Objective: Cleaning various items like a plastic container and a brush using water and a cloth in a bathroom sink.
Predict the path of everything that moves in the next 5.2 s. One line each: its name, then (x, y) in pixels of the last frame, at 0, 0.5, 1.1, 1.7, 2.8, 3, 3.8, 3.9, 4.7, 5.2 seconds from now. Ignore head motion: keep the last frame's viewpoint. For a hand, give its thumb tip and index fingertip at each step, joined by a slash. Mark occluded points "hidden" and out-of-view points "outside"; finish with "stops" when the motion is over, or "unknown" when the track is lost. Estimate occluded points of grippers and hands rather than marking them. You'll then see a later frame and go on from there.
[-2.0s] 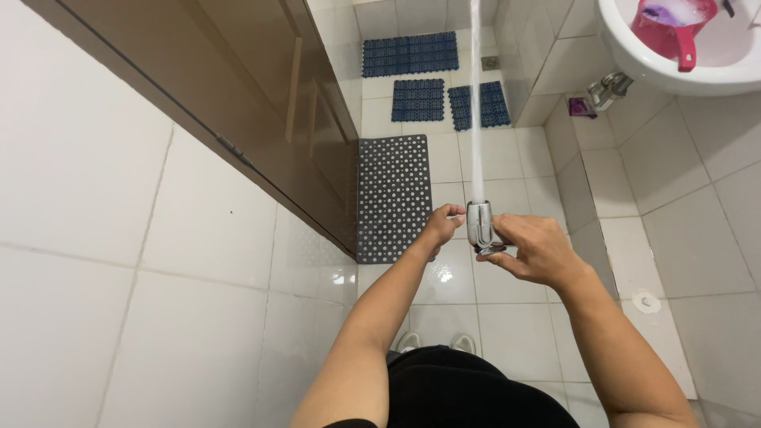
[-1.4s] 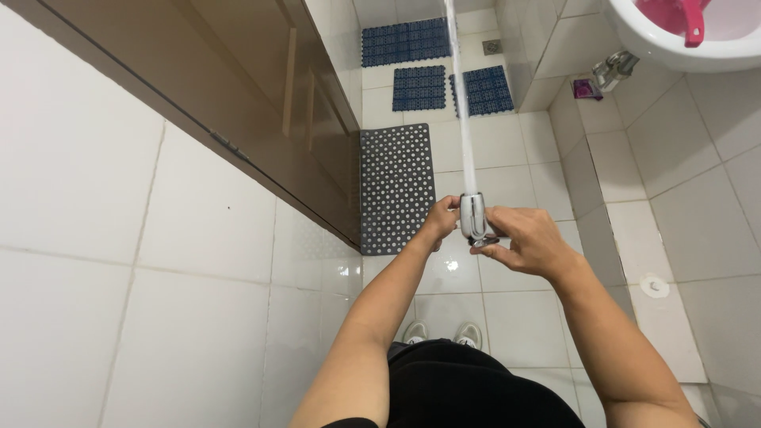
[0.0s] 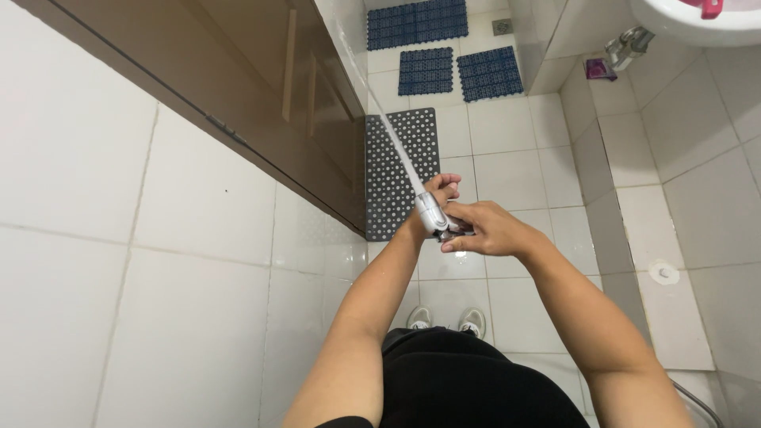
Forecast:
chrome bidet sprayer: (435, 218) (446, 205) (449, 201) (457, 192) (535, 191) (507, 183) (570, 183) (606, 190) outside outside
left hand: (454, 185)/(458, 181) (458, 185)/(461, 181) (460, 183)/(462, 179) (451, 180)/(461, 179) (464, 184)/(470, 180) (467, 184)/(473, 181) (514, 179)/(518, 177) (537, 180)/(541, 177) (683, 347)/(682, 349) (676, 388)/(679, 392)
right hand: (444, 255)/(448, 229) (454, 238)/(459, 225) (458, 234)/(464, 223) (465, 221)/(472, 218) (544, 245)/(532, 214) (523, 222)/(505, 202) (562, 206)/(557, 200) (586, 214)/(588, 208) (753, 341)/outside (742, 400)/(748, 402)

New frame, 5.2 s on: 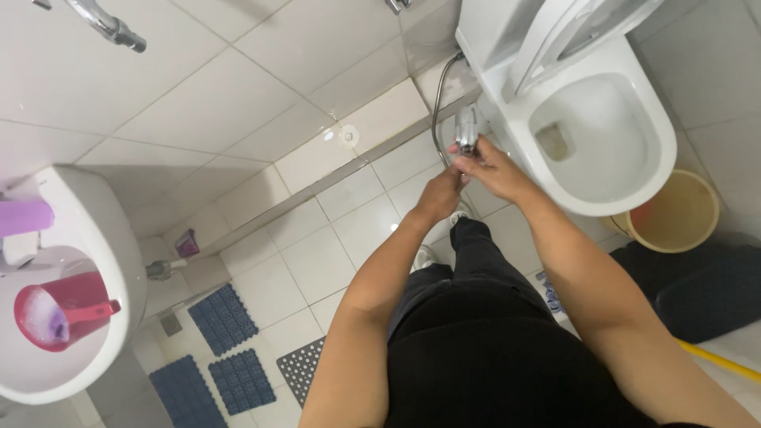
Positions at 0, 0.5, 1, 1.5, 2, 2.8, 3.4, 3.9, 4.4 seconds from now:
chrome bidet sprayer: (467, 131) (437, 157) (362, 242) (438, 297) (499, 340) (401, 248) (360, 164) (418, 114) (478, 64)
left hand: (464, 176)/(465, 166) (417, 179)/(417, 169) (342, 211)/(347, 202) (398, 260)/(404, 250) (431, 299)/(440, 290) (391, 238)/(405, 228) (318, 186)/(326, 173) (342, 162)/(349, 150) (363, 129)/(367, 123)
right hand: (457, 162)/(453, 145) (429, 175)/(439, 165) (357, 264)/(369, 254) (420, 317)/(435, 305) (484, 348)/(485, 349) (400, 267)/(399, 264) (356, 180)/(358, 182) (398, 116)/(409, 126) (454, 76)/(469, 82)

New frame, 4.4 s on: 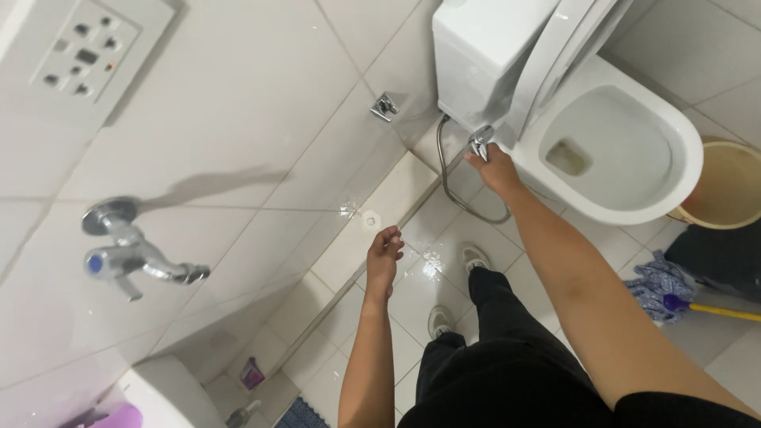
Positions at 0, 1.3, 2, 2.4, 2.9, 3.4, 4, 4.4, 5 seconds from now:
chrome bidet sprayer: (480, 143) (649, 189) (619, 163) (617, 165) (613, 171) (610, 175) (590, 143) (514, 98) (407, 84)
left hand: (397, 238)/(398, 229) outside outside outside outside outside (521, 162)/(533, 137) (493, 156)/(493, 139) (404, 116)/(394, 98)
right hand: (463, 161)/(477, 158) (605, 204)/(612, 197) (579, 185)/(584, 180) (578, 188)/(584, 186) (574, 190)/(580, 195) (571, 192)/(579, 199) (546, 169)/(556, 163) (486, 134)/(492, 120) (401, 114)/(402, 88)

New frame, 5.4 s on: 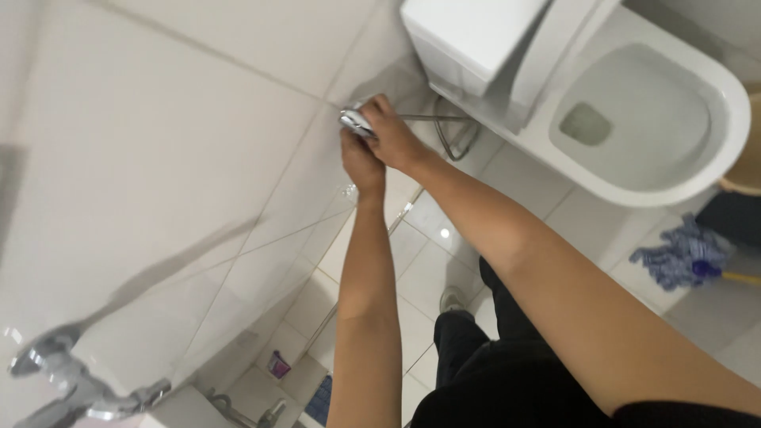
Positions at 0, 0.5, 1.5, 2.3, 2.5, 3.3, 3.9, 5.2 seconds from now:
chrome bidet sprayer: (358, 122) (360, 121) (372, 134) (372, 134) (372, 134) hidden hidden hidden
left hand: (371, 134)/(365, 131) (386, 142)/(362, 130) (532, 358)/(534, 335) outside outside outside outside outside
right hand: (369, 138)/(360, 114) (382, 144)/(383, 114) (534, 367)/(535, 345) outside outside outside outside outside

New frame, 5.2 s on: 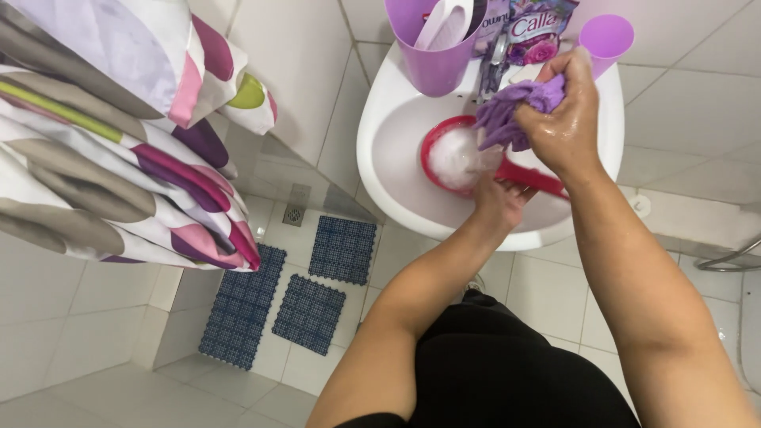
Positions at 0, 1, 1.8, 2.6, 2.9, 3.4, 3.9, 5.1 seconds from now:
red plastic dipper: (459, 156) (450, 166) (550, 232) stops
purple cloth: (514, 112) (493, 179) (530, 139) (476, 124) (469, 129) (545, 114) (543, 143) (539, 144)
purple bear container with scrub brush: (435, 43) (435, 43) (426, 34) (418, 92) (420, 84) (475, 94) (482, 94) (472, 128)
left hand: (495, 164)/(514, 162) (428, 174)/(426, 192) (440, 74)/(434, 50) (441, 100)/(421, 112) (439, 98)/(424, 110) (479, 99)/(459, 113) (517, 141)/(498, 154) (482, 153)/(466, 134)
right hand: (524, 107)/(544, 88) (485, 175)/(487, 155) (543, 116)/(548, 109) (464, 108)/(469, 79) (418, 163)/(441, 130) (540, 86)/(514, 75) (544, 132)/(516, 116) (542, 118)/(524, 116)

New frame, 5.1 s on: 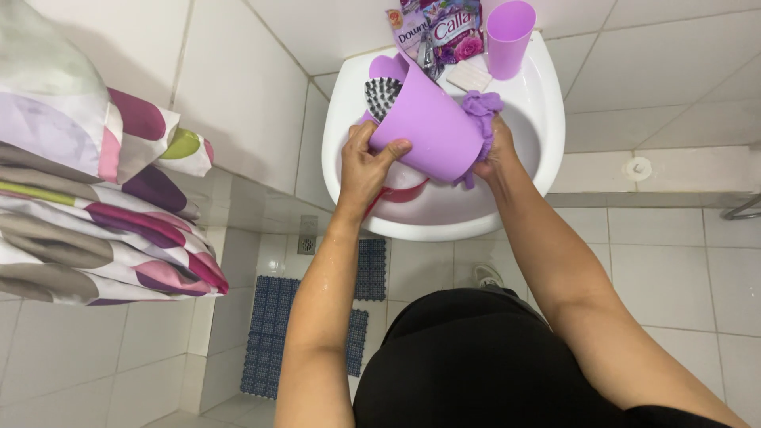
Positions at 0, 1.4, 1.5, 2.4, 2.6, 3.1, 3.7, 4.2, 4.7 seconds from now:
purple cloth: (480, 122) (466, 144) (475, 153) (447, 119) (441, 129) (478, 154) (471, 125) (475, 142) (479, 144)
purple bear container with scrub brush: (426, 122) (423, 136) (426, 139) (444, 155) (443, 153) (443, 149) (437, 134) (430, 122) (447, 102)
left hand: (411, 142)/(397, 128) (409, 172)/(403, 173) (409, 172)/(405, 169) (437, 182)/(434, 172) (428, 178)/(425, 170) (428, 181)/(423, 174) (423, 147)/(421, 131) (400, 136)/(401, 131) (451, 157)/(449, 156)
right hand: (477, 98)/(462, 100) (461, 114)/(446, 118) (466, 122)/(446, 130) (431, 94)/(427, 100) (431, 137)/(437, 122) (472, 109)/(452, 122) (463, 126)/(455, 133) (478, 113)/(458, 119) (488, 113)/(453, 111)

